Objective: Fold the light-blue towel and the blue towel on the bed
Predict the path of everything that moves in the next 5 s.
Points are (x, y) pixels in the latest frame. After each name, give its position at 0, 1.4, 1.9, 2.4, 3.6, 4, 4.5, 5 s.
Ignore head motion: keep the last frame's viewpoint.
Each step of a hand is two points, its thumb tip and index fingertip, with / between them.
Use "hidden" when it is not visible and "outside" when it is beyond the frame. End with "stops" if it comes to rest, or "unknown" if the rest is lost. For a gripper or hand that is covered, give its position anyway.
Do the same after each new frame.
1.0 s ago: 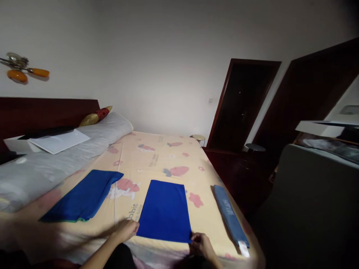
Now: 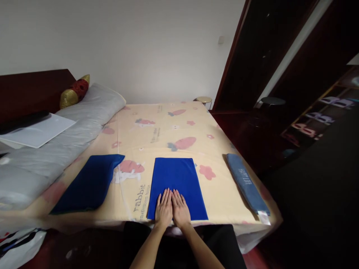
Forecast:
left hand: (168, 204)/(171, 191) (164, 203)/(165, 192) (171, 198)/(174, 188) (161, 194)/(162, 184) (164, 165)/(163, 157) (174, 175)/(175, 166) (172, 192)/(174, 182) (159, 204)/(161, 194)
right hand: (174, 205)/(171, 193) (180, 205)/(183, 193) (174, 199)/(172, 188) (187, 193)/(190, 182) (186, 165)/(189, 158) (175, 175)/(175, 167) (176, 193)/(175, 183) (193, 207)/(191, 197)

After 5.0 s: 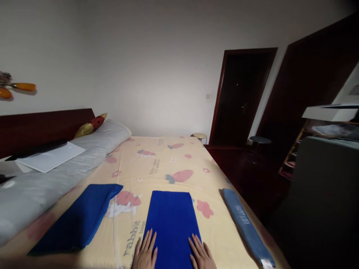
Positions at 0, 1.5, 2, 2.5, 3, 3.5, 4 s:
left hand: (152, 247)/(156, 233) (142, 259)/(151, 256) (141, 258)/(142, 255) (143, 251)/(141, 256) (141, 254)/(140, 255) (139, 254)/(139, 255) (140, 259)/(149, 253)

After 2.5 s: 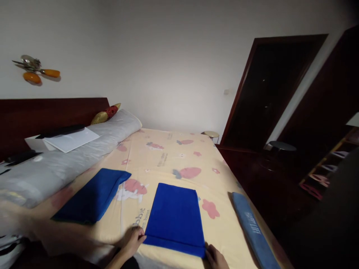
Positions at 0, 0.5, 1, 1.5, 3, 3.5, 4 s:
left hand: (146, 236)/(144, 240) (144, 238)/(143, 239) (142, 238)/(142, 239) (143, 243)/(151, 239) (144, 245)/(151, 238) (167, 255)/(175, 246) (165, 248)/(172, 240)
right hand: (205, 248)/(204, 253) (206, 252)/(200, 244) (148, 267)/(145, 243) outside/(200, 260) (208, 262)/(200, 248) unknown

